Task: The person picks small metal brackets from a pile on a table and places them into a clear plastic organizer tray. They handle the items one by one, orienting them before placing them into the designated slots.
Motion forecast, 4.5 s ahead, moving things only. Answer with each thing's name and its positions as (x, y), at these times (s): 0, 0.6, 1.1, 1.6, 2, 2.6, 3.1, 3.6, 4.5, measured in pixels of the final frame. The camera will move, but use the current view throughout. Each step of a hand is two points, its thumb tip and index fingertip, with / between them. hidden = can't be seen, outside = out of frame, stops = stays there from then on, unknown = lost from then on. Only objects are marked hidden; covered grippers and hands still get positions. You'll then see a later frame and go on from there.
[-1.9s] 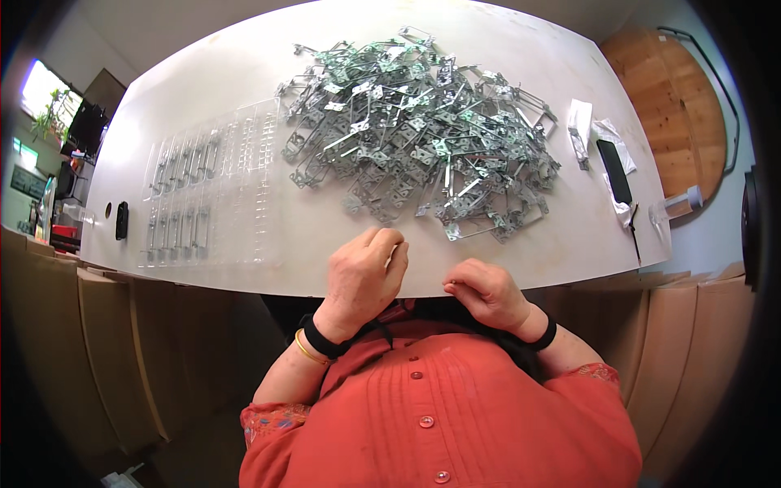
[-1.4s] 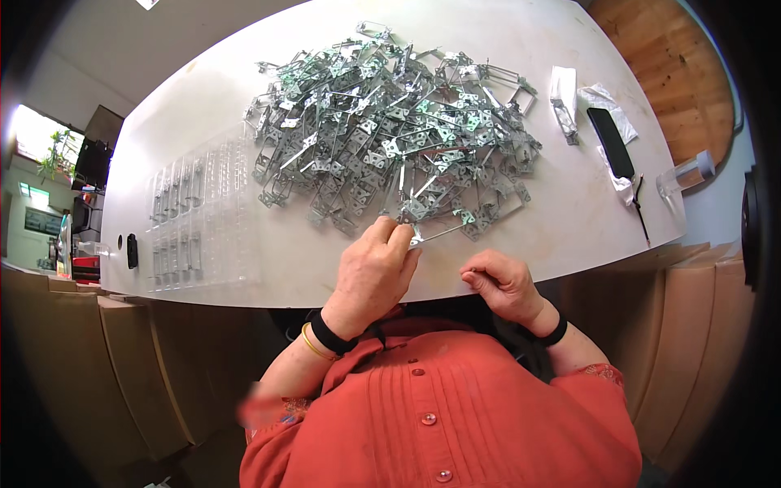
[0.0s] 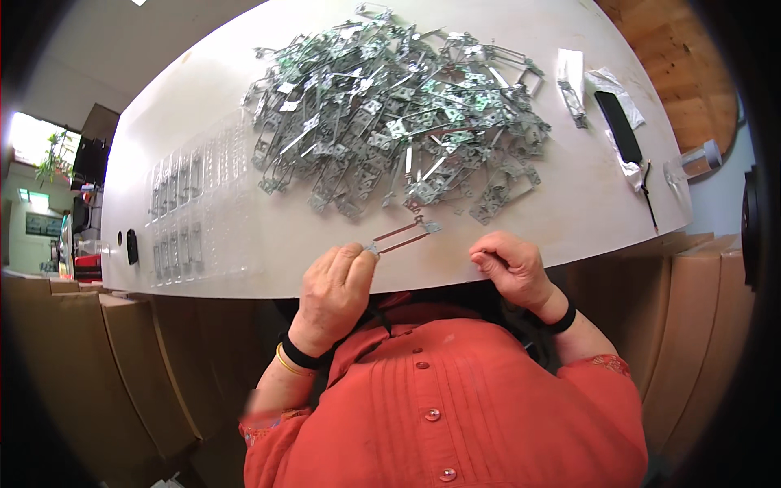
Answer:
metal bracket: (400, 237) (346, 250) (351, 247) (360, 251) (348, 253) (347, 254) (361, 253) stops
small metal pin: hidden hidden hidden (438, 265) (411, 261) (392, 249) (382, 243) stops
left hand: (370, 260)/(370, 256) (343, 268)/(336, 251) (377, 265)/(373, 252) (334, 255)/(337, 233) (303, 255)/(315, 228) (336, 265)/(319, 235) (345, 267)/(329, 239) stops
right hand: (475, 258)/(476, 255) (481, 246)/(481, 246) (466, 253)/(468, 253) (441, 260)/(438, 258) (415, 255)/(409, 251) (400, 247)/(394, 243) (388, 242)/(385, 234) stops

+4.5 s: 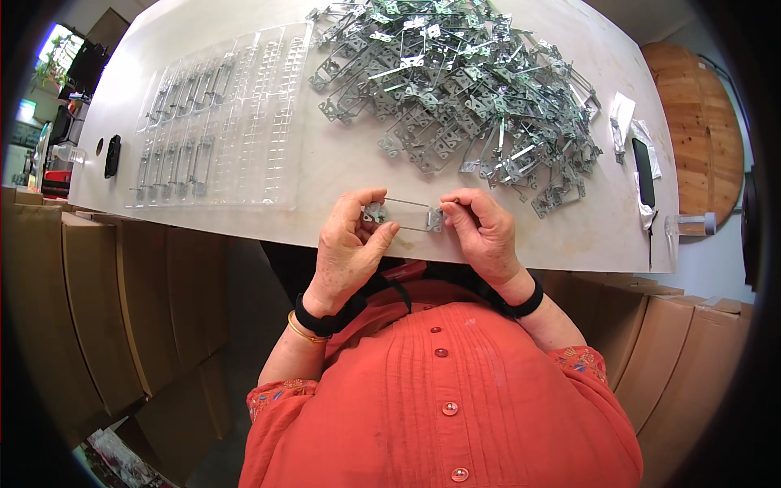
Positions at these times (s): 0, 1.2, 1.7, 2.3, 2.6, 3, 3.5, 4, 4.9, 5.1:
small metal pin: (443, 209) (443, 213) (437, 217) (438, 217) (438, 217) (438, 215) hidden hidden (441, 228) (440, 232)
left hand: (392, 226)/(381, 192) (390, 222)/(377, 191) (390, 221)/(376, 189) (389, 221)/(377, 190) (388, 221)/(376, 190) (390, 221)/(377, 190) (389, 219)/(377, 186) (382, 205)/(373, 176) (388, 196)/(382, 170) (393, 197)/(388, 172)
right hand: (446, 207)/(447, 201) (450, 211)/(449, 205) (444, 215)/(445, 209) (445, 215)/(447, 211) (444, 214)/(446, 210) (444, 213)/(444, 208) (449, 208)/(451, 207) (441, 217)/(447, 217) (433, 235)/(438, 231) (432, 238)/(436, 234)

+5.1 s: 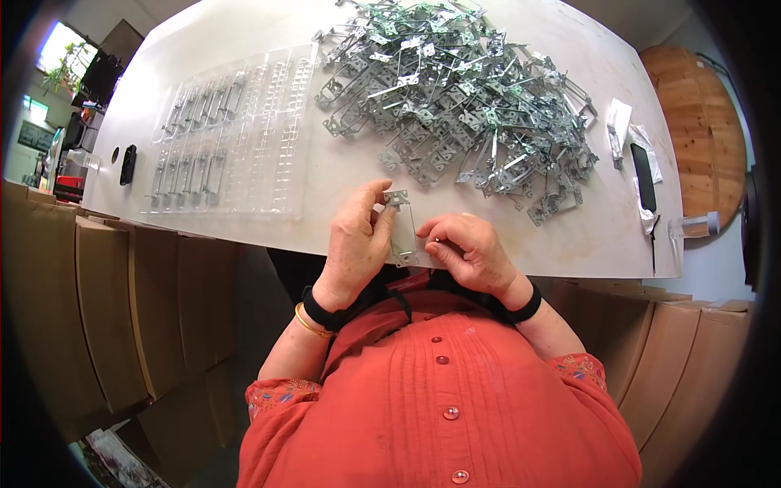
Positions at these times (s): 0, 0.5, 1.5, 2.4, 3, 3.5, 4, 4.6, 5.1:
metal bracket: (400, 226) (404, 220) (396, 219) (407, 236) (410, 237) (410, 237) (412, 239) (415, 242) (418, 244)
small metal pin: (438, 240) (434, 242) (438, 224) stops
left hand: (393, 208)/(388, 184) (395, 220)/(394, 200) (391, 230)/(386, 208) (408, 249)/(405, 216) stops
right hand: (430, 246)/(434, 243) (428, 250)/(430, 244) (435, 227)/(435, 220) (448, 223)/(450, 216) (447, 222)/(448, 216) (446, 223)/(449, 217) (443, 225)/(446, 219) (451, 221)/(450, 214) (445, 222)/(448, 218)

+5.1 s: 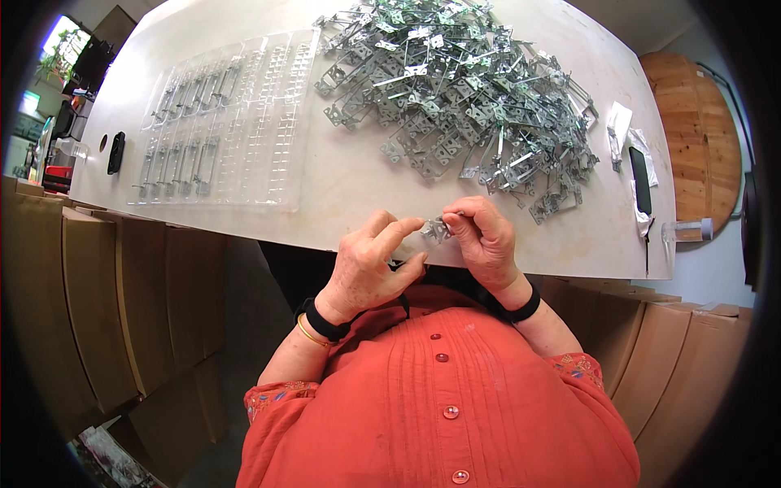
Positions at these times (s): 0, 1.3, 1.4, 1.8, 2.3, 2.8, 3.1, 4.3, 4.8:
metal bracket: (419, 239) (422, 238) (422, 236) (424, 237) (428, 235) (440, 232) (443, 225) (371, 207) (366, 212)
left hand: (415, 255)/(420, 224) (425, 251)/(424, 221) (426, 252)/(424, 220) (427, 251)/(423, 220) (429, 250)/(424, 219) (429, 245)/(426, 224) (434, 233)/(429, 210) (370, 225)/(346, 189) (355, 228)/(349, 222)
right hand: (446, 217)/(450, 213) (454, 215)/(456, 209) (453, 214)/(455, 209) (451, 214)/(456, 210) (463, 211)/(459, 206) (472, 208)/(466, 202) (491, 195)/(483, 190) (473, 207)/(469, 202) (472, 208)/(467, 203)

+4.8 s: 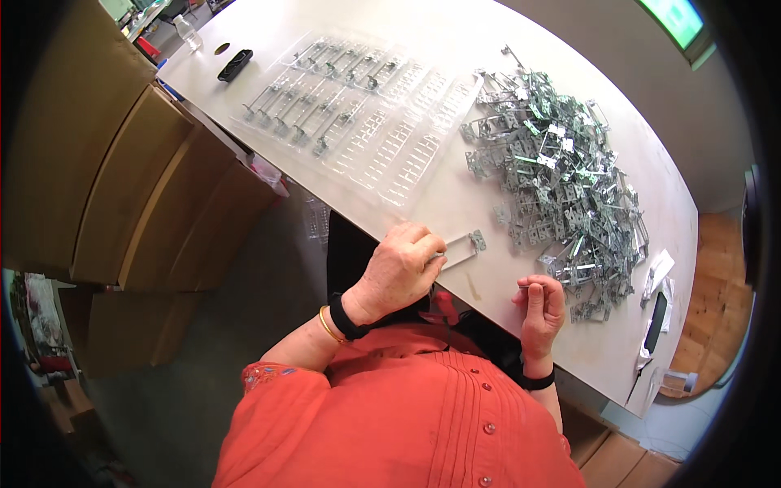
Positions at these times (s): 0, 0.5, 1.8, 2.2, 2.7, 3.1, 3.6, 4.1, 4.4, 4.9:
metal bracket: (458, 251) (411, 222) (366, 136) (366, 138) (366, 139) (359, 143) stops
left hand: (440, 259)/(440, 252) (425, 212)/(422, 210) (358, 150)/(355, 152) (359, 152)/(354, 156) (361, 153)/(356, 155) (367, 161)/(363, 161) (471, 291)/(454, 291) stops
right hand: (533, 287)/(530, 282) (534, 285)/(532, 281) (532, 285)/(530, 284) (532, 286)/(531, 285) (531, 286)/(530, 284) (532, 287)/(531, 284) (534, 294)/(531, 294) (534, 304)/(531, 297) stops

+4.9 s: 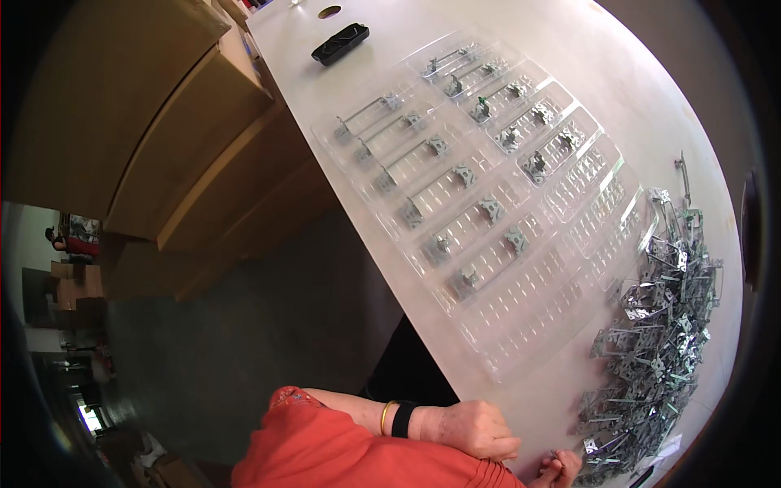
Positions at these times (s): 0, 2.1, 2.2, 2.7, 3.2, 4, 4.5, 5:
metal bracket: hidden hidden hidden hidden (664, 297) (664, 333) (656, 355) (583, 397)
left hand: (513, 449)/(495, 443) (589, 393)/(589, 376) (597, 391)/(600, 370) (650, 336)/(644, 306) (654, 316)/(655, 295) (654, 347)/(663, 335) (654, 361)/(655, 355) (556, 398)/(570, 387)
right hand: (555, 460)/(556, 455) (531, 439)/(536, 436) (530, 439)/(535, 436) (525, 445)/(529, 441) (527, 444)/(529, 440) (530, 440)/(533, 437) (531, 437)/(535, 434) (537, 439)/(539, 437)

